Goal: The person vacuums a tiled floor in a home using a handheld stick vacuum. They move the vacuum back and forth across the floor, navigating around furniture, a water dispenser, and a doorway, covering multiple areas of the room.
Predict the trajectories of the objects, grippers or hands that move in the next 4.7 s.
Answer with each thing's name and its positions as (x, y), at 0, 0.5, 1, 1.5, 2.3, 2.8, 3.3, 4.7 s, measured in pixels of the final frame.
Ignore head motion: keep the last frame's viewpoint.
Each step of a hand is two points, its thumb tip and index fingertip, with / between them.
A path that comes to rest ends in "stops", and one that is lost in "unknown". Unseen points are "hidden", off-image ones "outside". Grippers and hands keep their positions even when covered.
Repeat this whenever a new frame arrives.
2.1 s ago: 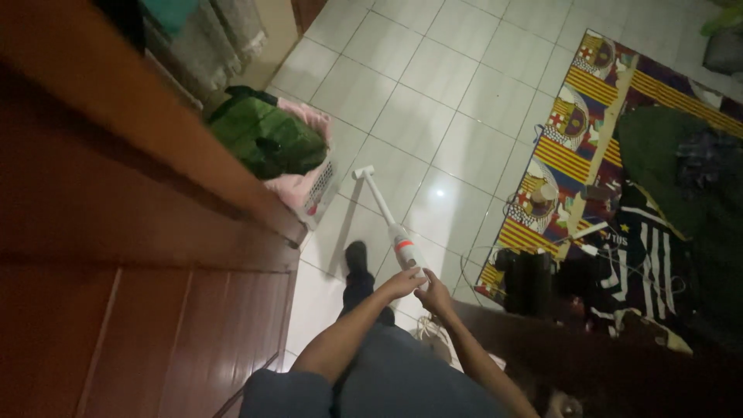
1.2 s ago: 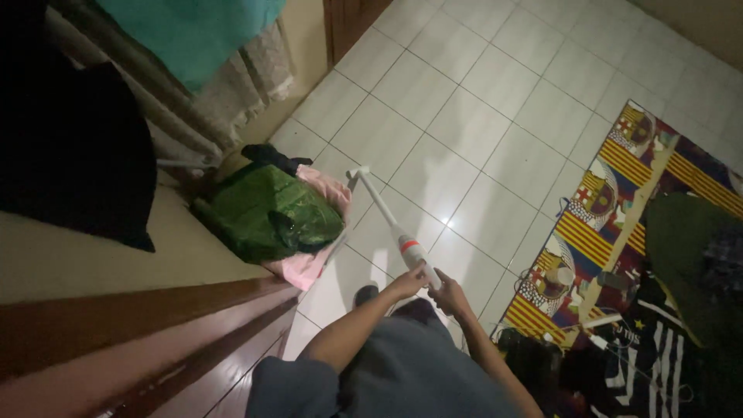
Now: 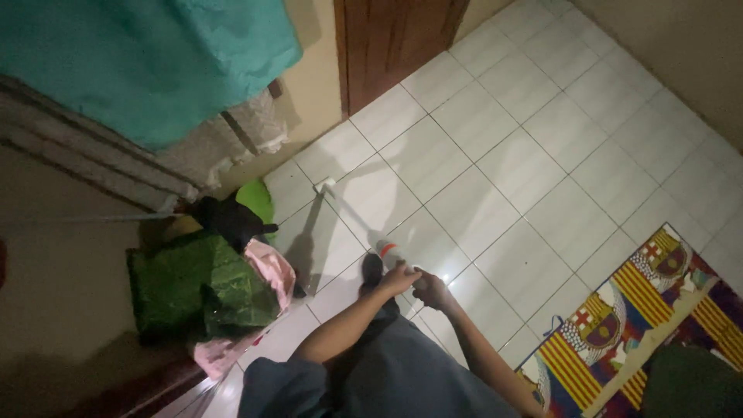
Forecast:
white stick vacuum with orange ring: (380, 243) (388, 182) (454, 148) (497, 115) (547, 68) (574, 38) (587, 17) (715, 54)
left hand: (423, 273)/(408, 261) (432, 198)/(435, 194) (493, 180)/(492, 186) (504, 153)/(502, 158) (545, 99)/(543, 107) (565, 61)/(559, 72) (568, 37)/(564, 49) (697, 58)/(681, 73)
right hand: (415, 291)/(414, 267) (443, 216)/(435, 195) (503, 188)/(502, 172) (500, 160)/(512, 153) (536, 100)/(551, 102) (549, 63)/(565, 69) (559, 28)/(575, 36) (680, 52)/(696, 65)

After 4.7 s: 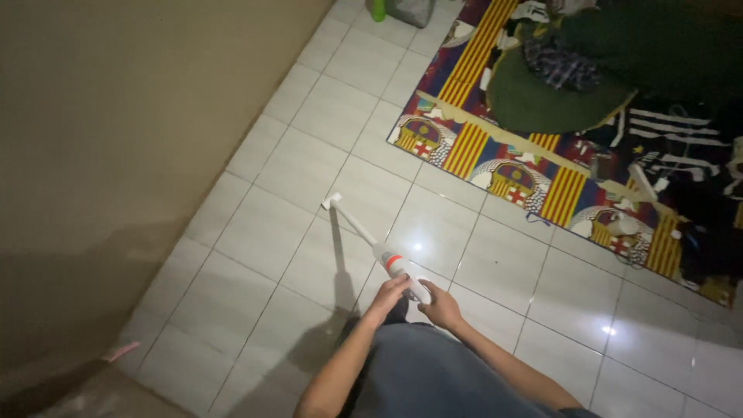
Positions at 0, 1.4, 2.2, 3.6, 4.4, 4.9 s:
white stick vacuum with orange ring: (383, 252) (345, 149) (401, 246) (508, 335) (560, 337) (624, 346)
left hand: (409, 279)/(409, 274) (364, 192)/(370, 194) (409, 291)/(412, 292) (494, 381)/(497, 376) (534, 369)/(538, 380) (578, 365)/(583, 371)
right hand: (418, 306)/(420, 278) (350, 194)/(364, 180) (391, 305)/(412, 296) (477, 388)/(500, 392) (532, 367)/(540, 379) (582, 357)/(599, 370)

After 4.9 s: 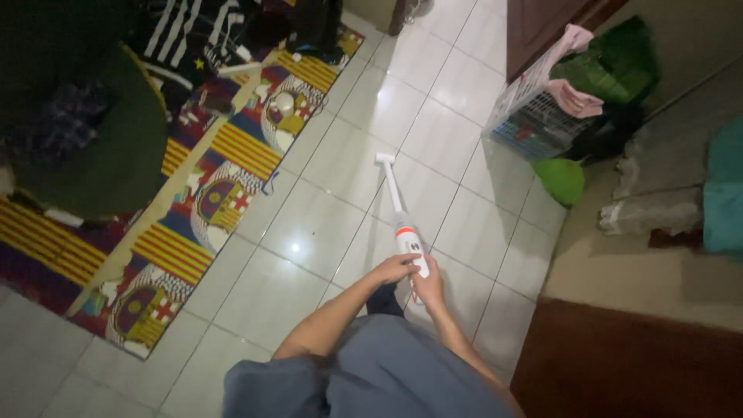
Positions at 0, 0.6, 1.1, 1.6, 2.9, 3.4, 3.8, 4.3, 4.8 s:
white stick vacuum with orange ring: (403, 222) (460, 185) (471, 136) (465, 60) outside outside outside outside outside
left hand: (420, 269)/(423, 258) (471, 225)/(474, 217) (487, 166)/(485, 162) (473, 93)/(472, 94) (527, 11)/(525, 15) outside outside outside outside
right hand: (413, 272)/(424, 254) (469, 231)/(479, 217) (483, 168)/(494, 162) (472, 82)/(480, 80) outside outside outside outside outside

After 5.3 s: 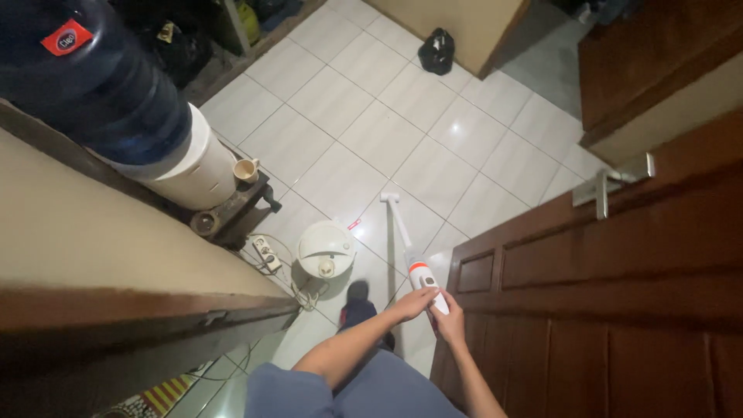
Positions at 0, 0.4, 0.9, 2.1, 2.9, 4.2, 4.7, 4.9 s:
white stick vacuum with orange ring: (414, 257) (415, 194) (400, 141) (426, 52) outside outside outside outside
left hand: (437, 290)/(440, 291) (444, 203)/(443, 204) (427, 144)/(428, 146) (459, 60)/(449, 68) outside/(416, 2) outside outside outside
right hand: (430, 302)/(438, 288) (442, 220)/(447, 210) (432, 154)/(431, 148) (466, 58)/(457, 55) outside outside outside outside

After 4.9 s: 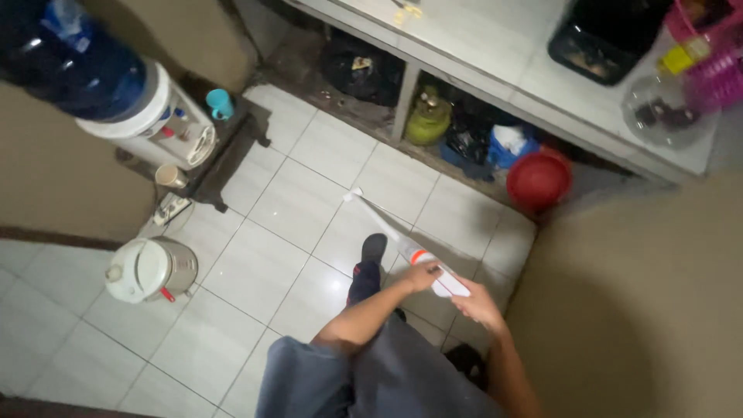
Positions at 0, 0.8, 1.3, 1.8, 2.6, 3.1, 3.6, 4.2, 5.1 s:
white stick vacuum with orange ring: (409, 247) (363, 159) (341, 154) (347, 162) (343, 239) (323, 325) (309, 382) outside outside
left hand: (445, 271)/(443, 259) (405, 163)/(403, 164) (381, 139)/(377, 147) (371, 129)/(371, 138) (346, 200)/(345, 202) (333, 276)/(323, 288) (315, 328)/(311, 334) (235, 400)/(243, 399) outside
right hand: (453, 298)/(450, 274) (410, 184)/(403, 169) (401, 150)/(384, 141) (405, 121)/(381, 126) (376, 185)/(354, 199) (346, 271)/(334, 282) (332, 332)/(319, 340) (257, 392)/(242, 401) outside

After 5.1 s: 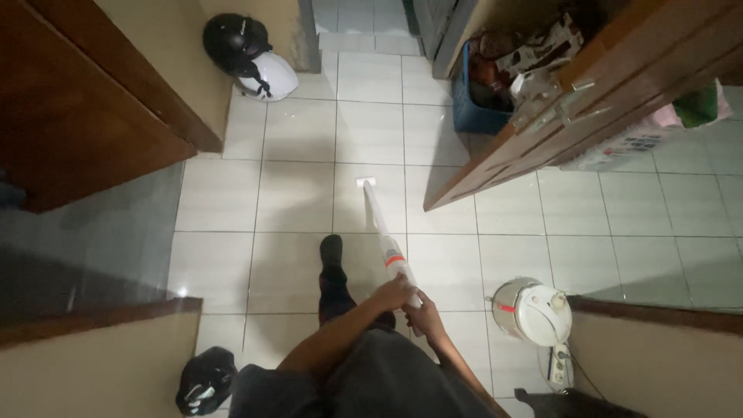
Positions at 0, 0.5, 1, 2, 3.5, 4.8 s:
white stick vacuum with orange ring: (390, 248) (370, 187) (341, 132) (337, 22) (309, 43) (199, 152)
left hand: (411, 298)/(416, 286) (392, 216)/(385, 218) (351, 162)/(352, 168) (345, 47)/(349, 55) (288, 54)/(291, 78) (177, 162)/(197, 180)
right hand: (403, 305)/(407, 290) (379, 233)/(390, 223) (351, 171)/(360, 167) (342, 53)/(355, 52) (263, 54)/(286, 73) (135, 119)/(154, 145)

